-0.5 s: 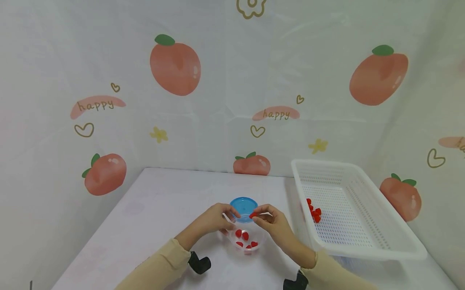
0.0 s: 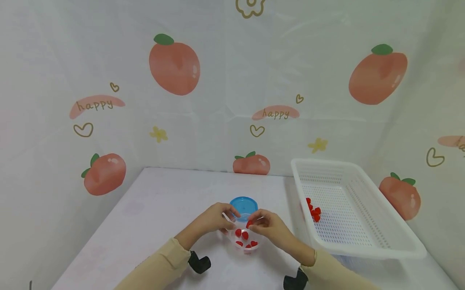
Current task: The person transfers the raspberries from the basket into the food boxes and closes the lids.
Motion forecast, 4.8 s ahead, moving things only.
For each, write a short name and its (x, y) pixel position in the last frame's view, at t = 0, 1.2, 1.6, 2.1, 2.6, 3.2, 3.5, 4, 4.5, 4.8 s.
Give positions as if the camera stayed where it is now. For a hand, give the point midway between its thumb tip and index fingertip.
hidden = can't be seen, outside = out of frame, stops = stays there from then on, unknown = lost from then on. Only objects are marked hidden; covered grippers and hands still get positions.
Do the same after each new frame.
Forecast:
red raspberry: (249, 224) (250, 237) stops
right hand: (247, 225) (247, 226) (251, 216) (276, 185) (307, 170) (314, 173) (316, 178) (313, 195) (314, 206) (316, 211)

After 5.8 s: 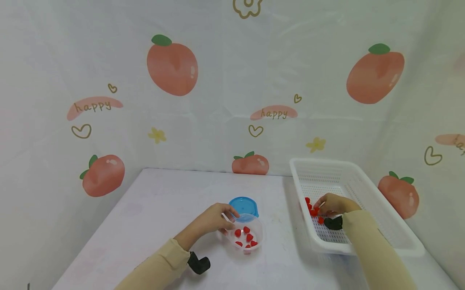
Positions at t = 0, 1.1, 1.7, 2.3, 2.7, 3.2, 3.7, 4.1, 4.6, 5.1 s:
red raspberry: (317, 209) (314, 178) (304, 166) (279, 170) (263, 187) (249, 210) (245, 217) (243, 222) (243, 225) (238, 238)
right hand: (318, 214) (312, 179) (301, 167) (276, 172) (260, 189) (246, 212) (242, 221) (240, 226) stops

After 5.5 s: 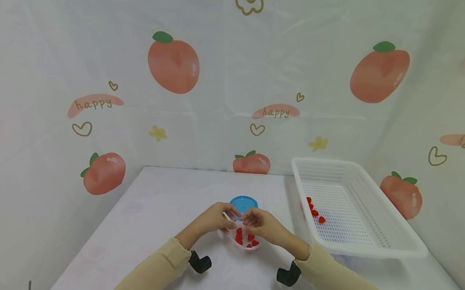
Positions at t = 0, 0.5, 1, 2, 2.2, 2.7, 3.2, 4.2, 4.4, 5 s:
right hand: (241, 227) (242, 224) (256, 198) (315, 166) (318, 168) (318, 186) (321, 210) (323, 223) stops

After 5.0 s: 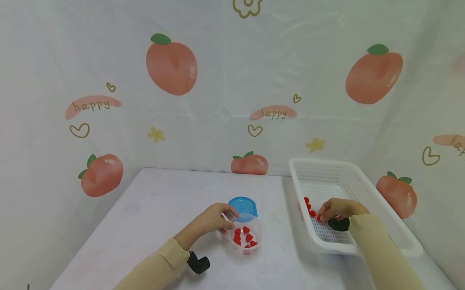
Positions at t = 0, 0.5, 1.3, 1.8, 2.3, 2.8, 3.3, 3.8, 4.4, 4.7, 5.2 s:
red raspberry: (320, 217) (322, 201) (323, 171) (320, 161) (299, 164) (273, 182) (254, 202) (250, 216) (247, 223) stops
right hand: (321, 221) (321, 203) (323, 170) (321, 161) (299, 164) (271, 184) (252, 204) (246, 218) (243, 226) (242, 228) (241, 229)

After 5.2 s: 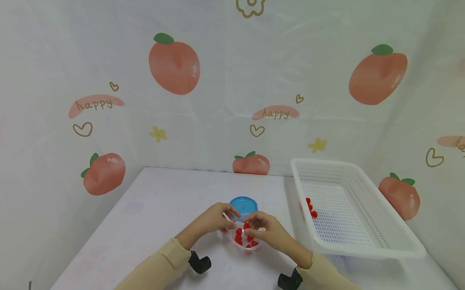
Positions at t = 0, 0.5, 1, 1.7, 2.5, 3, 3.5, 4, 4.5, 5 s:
red raspberry: (247, 226) (245, 242) stops
right hand: (242, 229) (242, 229) (243, 227) (256, 208) (306, 164) (310, 176) (309, 191) (308, 201) stops

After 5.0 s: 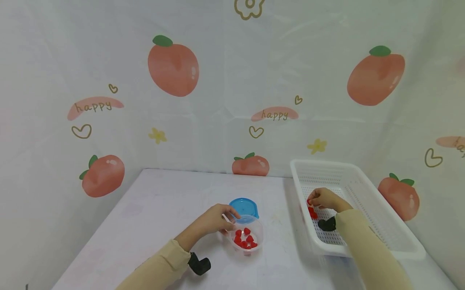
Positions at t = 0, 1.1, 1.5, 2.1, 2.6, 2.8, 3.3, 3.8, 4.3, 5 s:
red raspberry: (310, 201) (310, 176) (303, 167) (284, 170) (270, 182) (265, 186) (256, 200) (250, 215) (247, 223) (248, 225)
right hand: (310, 205) (308, 175) (302, 167) (284, 170) (269, 182) (263, 187) (254, 202) (248, 217) (246, 224) (245, 228)

